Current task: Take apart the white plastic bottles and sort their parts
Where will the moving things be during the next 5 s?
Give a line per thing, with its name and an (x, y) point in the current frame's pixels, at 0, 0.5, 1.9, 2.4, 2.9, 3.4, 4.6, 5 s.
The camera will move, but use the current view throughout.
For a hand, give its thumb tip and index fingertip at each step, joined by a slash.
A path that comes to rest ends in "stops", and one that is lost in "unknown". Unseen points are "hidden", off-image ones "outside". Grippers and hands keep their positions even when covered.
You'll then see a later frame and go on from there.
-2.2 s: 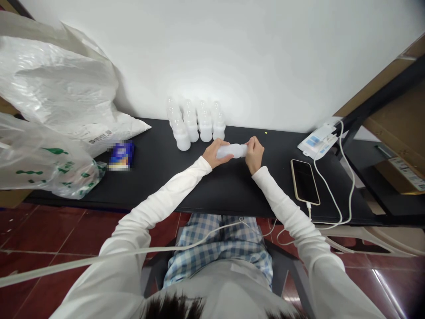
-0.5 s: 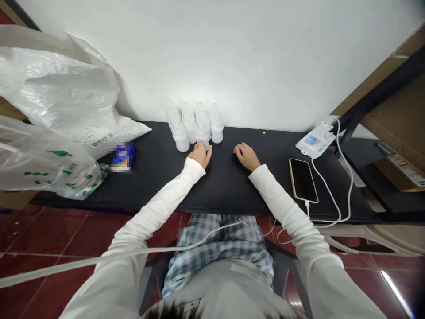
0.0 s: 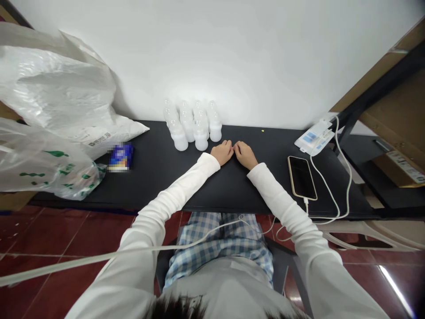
white plastic bottle: (201, 136) (201, 136) (207, 133) (233, 146) (235, 151) (222, 150) (218, 148) (219, 147)
clear dome cap: (200, 118) (200, 118) (205, 117) (216, 128) (228, 139) (240, 150) (237, 150) (237, 147)
left hand: (233, 148)/(231, 148) (231, 149)/(229, 149) (216, 139)/(203, 127) (226, 149)/(240, 146) (236, 156)/(234, 146) (222, 140)/(226, 149) (214, 136)/(216, 143) (213, 134)/(216, 142)
right hand: (235, 146)/(234, 151) (235, 146)/(234, 151) (242, 135)/(231, 138) (246, 132)/(240, 143) (251, 134)/(242, 148) (233, 152)/(233, 143) (229, 157)/(228, 144) (231, 153)/(230, 146)

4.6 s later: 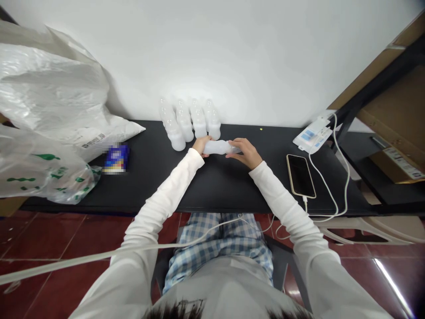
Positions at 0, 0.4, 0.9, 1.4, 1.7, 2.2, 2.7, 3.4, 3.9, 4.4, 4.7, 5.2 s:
white plastic bottle: (216, 147) (216, 146) (224, 147) (215, 147) (219, 146) (217, 145) (216, 148) (215, 143) (213, 142) (222, 141) (231, 147) (236, 145)
clear dome cap: (236, 149) (235, 146) (243, 145) (235, 148) (239, 147) (238, 145) (236, 148) (238, 143) (257, 132) (259, 138) (261, 143) (261, 143)
left hand: (212, 136)/(213, 142) (211, 133)/(214, 141) (215, 136)/(219, 142) (209, 135)/(209, 141) (206, 131)/(213, 140) (203, 131)/(212, 139) (210, 135)/(212, 142) (202, 131)/(211, 138) (201, 132)/(207, 138) (211, 134)/(216, 136) (229, 152)/(230, 142) (228, 136)/(232, 140)
right hand: (227, 156)/(226, 143) (229, 152)/(228, 145) (237, 139)/(241, 143) (227, 157)/(227, 150) (234, 148)/(235, 141) (230, 150)/(233, 142) (234, 156)/(233, 158) (232, 149)/(233, 141) (254, 137)/(259, 128) (252, 135)/(247, 130) (246, 135)/(240, 143) (253, 136)/(244, 146)

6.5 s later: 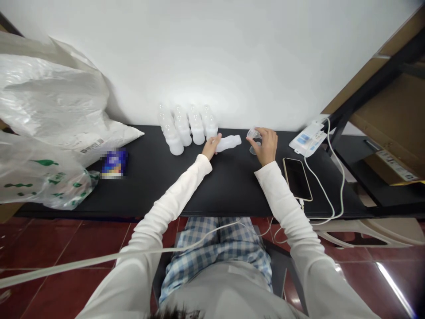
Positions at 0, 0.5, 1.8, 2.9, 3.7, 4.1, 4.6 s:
white plastic bottle: (228, 143) (244, 128) (241, 126) stops
white plastic bottle: (211, 129) (211, 129) (211, 129) (211, 129) (221, 137) (216, 143) (214, 146)
translucent screw ring: (252, 134) (265, 134) (220, 148) stops
clear pointed nozzle: (258, 136) hidden (243, 144) (237, 150) stops
clear dome cap: (208, 115) (208, 115) (208, 115) (208, 115) (241, 131) (237, 142) (234, 149)
left hand: (220, 135)/(221, 141) (247, 134)/(242, 126) (223, 137)/(222, 148) (220, 153)/(220, 147) (223, 145)/(213, 135) unknown
right hand: (251, 137)/(253, 130) (261, 132)/(265, 129) (241, 149)/(239, 143) (242, 134)/(244, 127) (238, 121)/(237, 128) (237, 131)/(243, 144) (232, 151)/(226, 154)

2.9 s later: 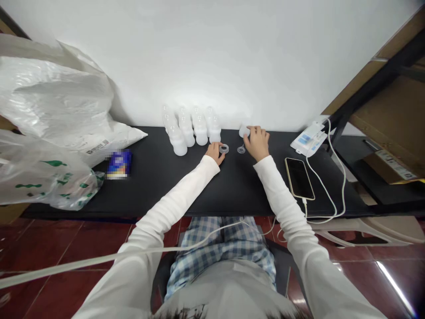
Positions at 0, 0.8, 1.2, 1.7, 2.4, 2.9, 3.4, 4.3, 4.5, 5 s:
white plastic bottle: (214, 131) (225, 138) (221, 143) (218, 146) (231, 140) (232, 123) (243, 126) stops
clear dome cap: (212, 116) (244, 131) (241, 142) (238, 149) (252, 136) (274, 134) (279, 135) (248, 143) (245, 144) (232, 150)
translucent screw ring: hidden hidden (234, 142) (239, 140) (245, 137) (268, 131) (274, 133) (240, 141) (237, 143) (223, 150)
left hand: (223, 153)/(223, 147) (227, 145)/(217, 136) unknown
right hand: (245, 134)/(247, 128) (242, 121)/(241, 128) (241, 132)/(247, 144) (236, 151)/(230, 154) (249, 143)/(244, 138) (264, 133)/(272, 123) (268, 133)/(279, 123) (246, 133)/(248, 144) (241, 137)/(242, 144) (228, 156)/(226, 153)

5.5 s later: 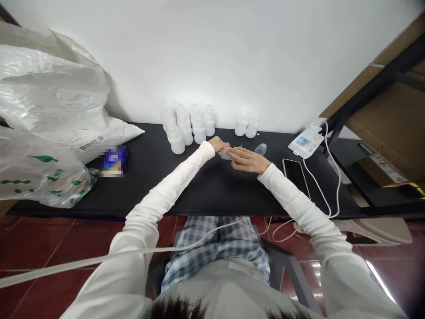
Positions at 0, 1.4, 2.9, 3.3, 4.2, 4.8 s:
white plastic bottle: (176, 140) (176, 140) (176, 140) (176, 140) (206, 147) (233, 145)
clear dome cap: (231, 154) (242, 145) hidden hidden hidden hidden
translucent screw ring: (224, 153) (222, 147) (211, 142) (212, 152) stops
clear pointed nozzle: hidden (228, 146) (250, 141) (245, 152) stops
clear dome cap: (170, 121) (170, 121) (170, 121) (170, 121) (224, 144) (233, 145)
left hand: (231, 146)/(223, 150) (227, 137)/(221, 143) (214, 136)/(210, 140) (212, 157)/(211, 151) (204, 153)/(199, 142) (234, 152)/(235, 138)
right hand: (233, 161)/(231, 169) (248, 152)/(246, 151) (250, 146)/(247, 141) (250, 153)/(245, 151) (238, 134)/(231, 134) (253, 126)/(242, 141)

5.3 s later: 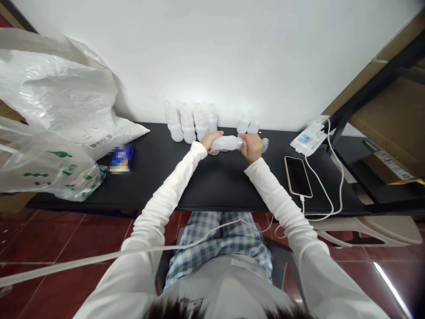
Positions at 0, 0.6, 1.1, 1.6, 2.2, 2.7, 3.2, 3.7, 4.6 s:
white plastic bottle: (224, 143) (230, 142) (225, 143) (204, 134) (210, 137) (228, 142) (232, 147) (225, 135) (234, 123)
clear dome cap: (242, 143) (243, 143) (244, 144) (255, 134) (265, 143) hidden hidden hidden hidden
clear nozzle with screw ring: hidden hidden (238, 144) (221, 132) (227, 135) (242, 142) (247, 142) (241, 135) (273, 123)
left hand: (225, 128)/(223, 142) (231, 149)/(230, 140) (217, 129)/(219, 137) (193, 123)/(195, 129) (199, 126)/(203, 132) (226, 137)/(224, 137) (230, 137)/(234, 148) (222, 123)/(218, 128) (241, 124)/(231, 123)
right hand: (238, 138)/(235, 136) (244, 132)/(240, 141) (236, 140)/(240, 142) (249, 136)/(250, 131) (259, 138)/(265, 137) (242, 134)/(236, 135) (244, 140)/(241, 137) (241, 137)/(239, 132) (265, 127)/(277, 116)

